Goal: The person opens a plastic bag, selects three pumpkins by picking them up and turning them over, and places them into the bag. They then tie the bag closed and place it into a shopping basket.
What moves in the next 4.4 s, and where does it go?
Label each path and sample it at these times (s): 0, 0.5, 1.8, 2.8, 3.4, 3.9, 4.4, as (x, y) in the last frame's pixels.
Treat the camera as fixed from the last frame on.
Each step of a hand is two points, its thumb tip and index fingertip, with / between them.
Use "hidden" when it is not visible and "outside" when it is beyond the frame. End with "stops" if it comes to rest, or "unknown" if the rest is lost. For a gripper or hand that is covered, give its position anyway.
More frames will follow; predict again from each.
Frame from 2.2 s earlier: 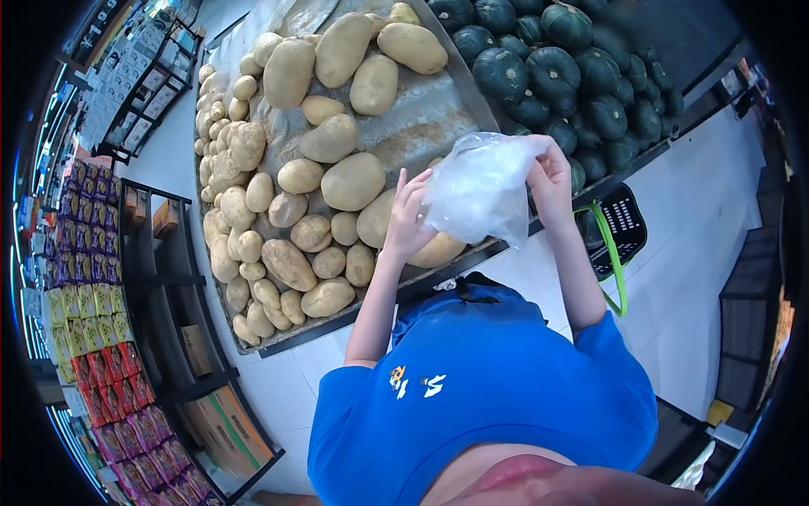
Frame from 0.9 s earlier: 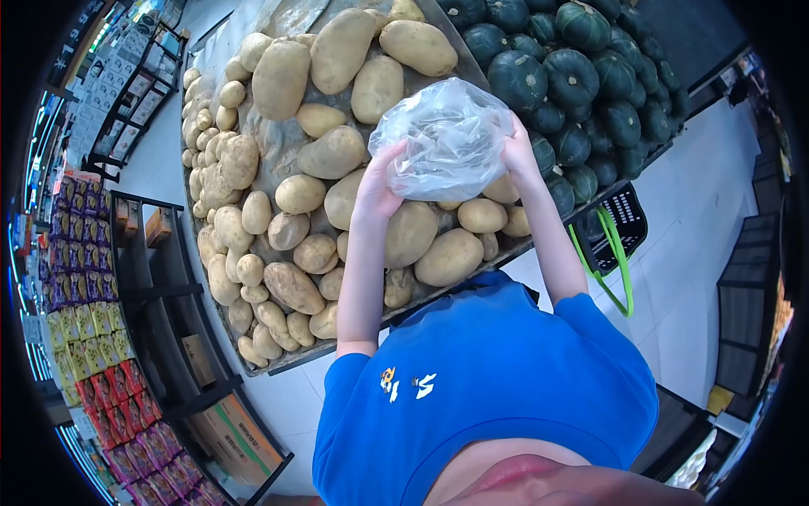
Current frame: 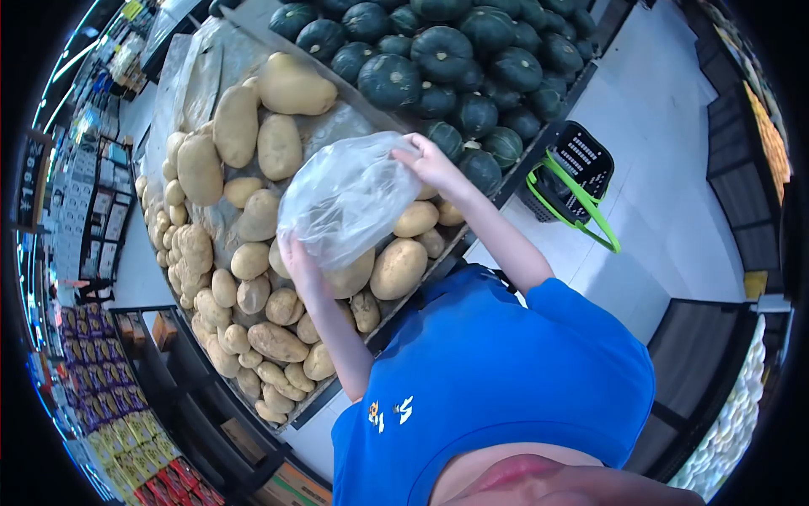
clear plastic bag: (348, 199) (342, 192) (625, 235) (552, 124) (496, 135) (493, 129) (487, 102)
left hand: (294, 232)/(292, 218) (338, 246)/(326, 230) (629, 255)/(614, 236) (568, 160)/(548, 95) (520, 128)/(502, 113) (461, 137)/(457, 108) (501, 122)/(500, 105)
right hand: (390, 152)/(389, 143) (524, 207)/(521, 193) (645, 205)/(639, 198) (593, 122)/(589, 116) (537, 122)/(524, 105) (529, 106)/(520, 92) (517, 126)/(507, 110)

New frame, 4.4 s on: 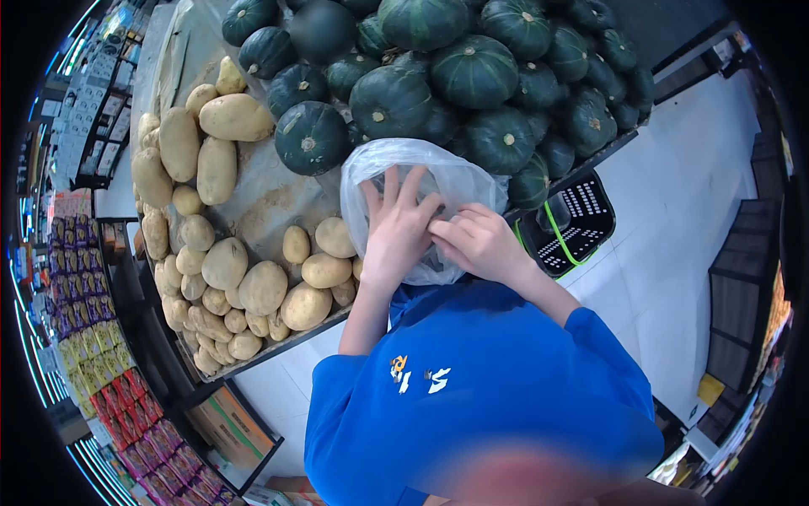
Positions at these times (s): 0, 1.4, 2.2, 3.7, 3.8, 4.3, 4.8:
clear plastic bag: (417, 196) (447, 193) (437, 187) (426, 186) (423, 186) (391, 205) (394, 201)
left hand: (429, 224)/(436, 202) (432, 188)/(423, 184) (422, 165)/(415, 169) (432, 245)/(439, 231) (419, 234)/(423, 218) (345, 155)/(263, 150) (347, 143)/(270, 139)
right hand: (440, 241)/(430, 224) (460, 223)/(463, 184) (464, 234)/(462, 178) (455, 242)/(444, 213) (452, 241)/(441, 214) (397, 186)/(380, 136) (399, 169)/(398, 116)

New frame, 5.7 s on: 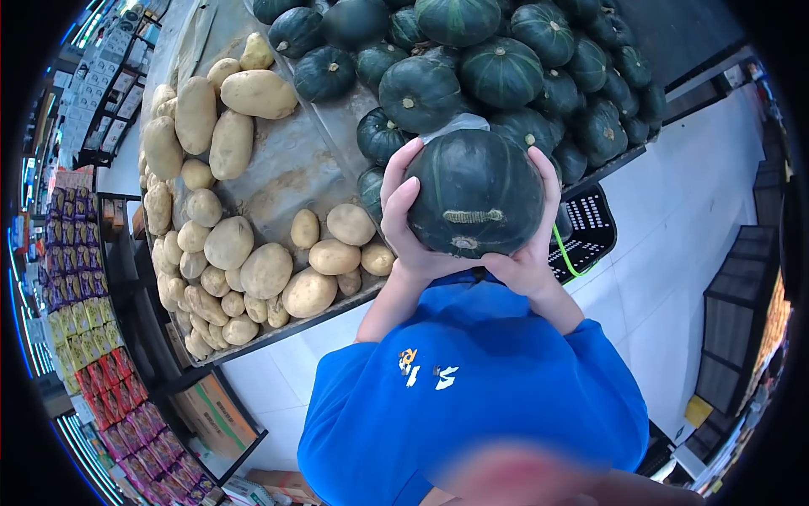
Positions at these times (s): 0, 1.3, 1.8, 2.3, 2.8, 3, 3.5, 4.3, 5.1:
clear plastic bag: (460, 125) (460, 125) (460, 125) (460, 125) (460, 125) (533, 182) (539, 215) (537, 238) (525, 171)
dark green pumpkin: (474, 194) (494, 216) (463, 240) (454, 240) (428, 229) (471, 200) (471, 214) (477, 222) hidden
left hand: (512, 240)/(407, 179) (509, 233)/(433, 196) (349, 245)/(412, 153) (459, 253)/(379, 213) (451, 272)/(387, 185) (480, 239)/(467, 160) (486, 234)/(504, 184) (496, 234)/(500, 217) (426, 156)/(486, 132)
right hand: (468, 263)/(531, 147) (469, 271)/(494, 269) (465, 333)/(554, 164) (451, 300)/(491, 189) (508, 248)/(503, 222) (516, 242)/(509, 232) (500, 259)/(501, 258) (511, 279)/(517, 278) (629, 148)/(627, 147)

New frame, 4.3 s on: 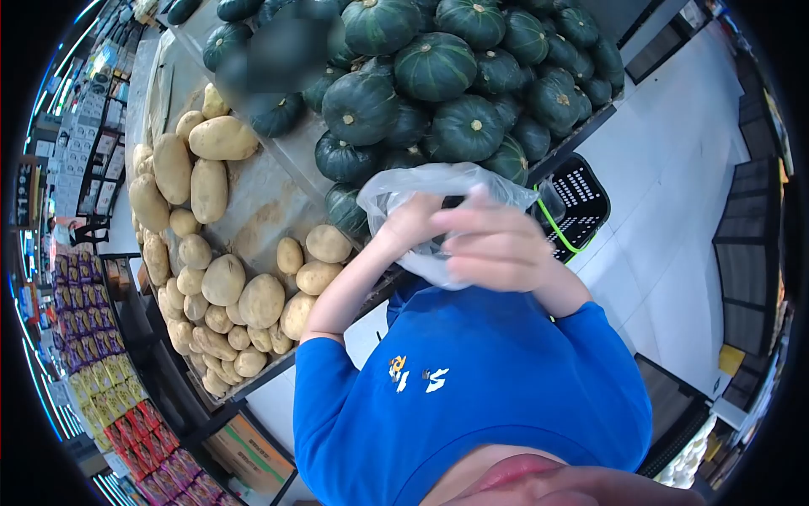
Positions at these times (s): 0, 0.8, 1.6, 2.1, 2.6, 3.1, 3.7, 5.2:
clear plastic bag: (436, 215) (440, 154) (425, 210) (373, 200) (220, 235) (193, 244) (234, 224) (241, 240)
dark green pumpkin: (445, 218) hidden (437, 220) (372, 224) (299, 231) (229, 238) (265, 230) (281, 227)
left hand: (463, 225)/(468, 208) (375, 165)/(426, 128) (408, 207)/(446, 173) (402, 200)/(439, 145) (195, 220)/(182, 175) (204, 249)/(190, 220) (245, 278)/(255, 249) (384, 224)/(364, 184)
right hand: (451, 263)/(454, 261) (540, 99)/(534, 99) (478, 229)/(486, 220) (596, 315)/(552, 249) (191, 294)/(190, 267) (197, 278)/(207, 250) (259, 236)/(252, 225) (465, 173)/(460, 156)

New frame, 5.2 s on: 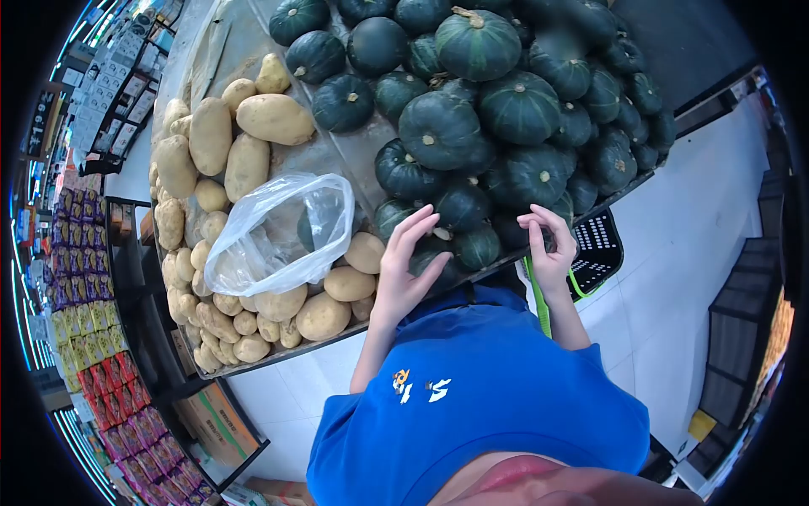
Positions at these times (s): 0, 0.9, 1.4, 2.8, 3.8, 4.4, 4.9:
clear plastic bag: (278, 235) (278, 235) (278, 235) (278, 235) (277, 251) (288, 243) (291, 245)
dark green pumpkin: (439, 129) (443, 127) (414, 146) (364, 273) (272, 234) (277, 236) (279, 235)
left hand: (445, 258)/(436, 215) (473, 153)/(439, 86) (400, 150)/(385, 112) (399, 336)/(299, 254) (266, 223)/(263, 214) (270, 215)/(261, 209) (270, 215)/(262, 211)
right hand: (528, 223)/(529, 207) (519, 217)/(531, 177) (518, 220)/(529, 179) (386, 342)/(357, 209) (341, 275)/(340, 274) (357, 274)/(353, 275) (359, 276)/(355, 278)

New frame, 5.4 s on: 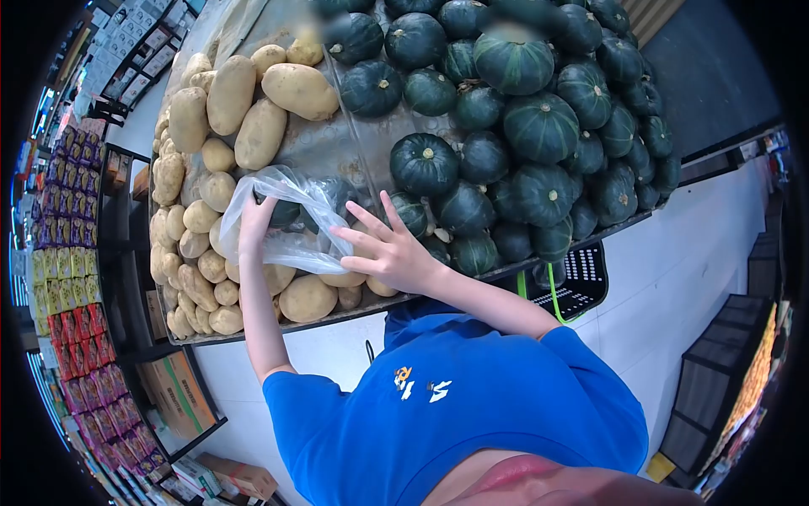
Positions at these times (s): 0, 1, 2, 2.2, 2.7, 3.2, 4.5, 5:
left hand: (277, 185)/(267, 182) (332, 249)/(327, 226) (437, 196)/(414, 161) (437, 197)/(422, 163) (439, 198)/(425, 165) stops
right hand: (360, 260)/(354, 262) (377, 237)/(365, 234) (441, 205)/(448, 166) (441, 206)/(447, 167) (440, 206)/(448, 167) (439, 205)/(447, 168) (448, 204)/(456, 176) (451, 203)/(456, 176)

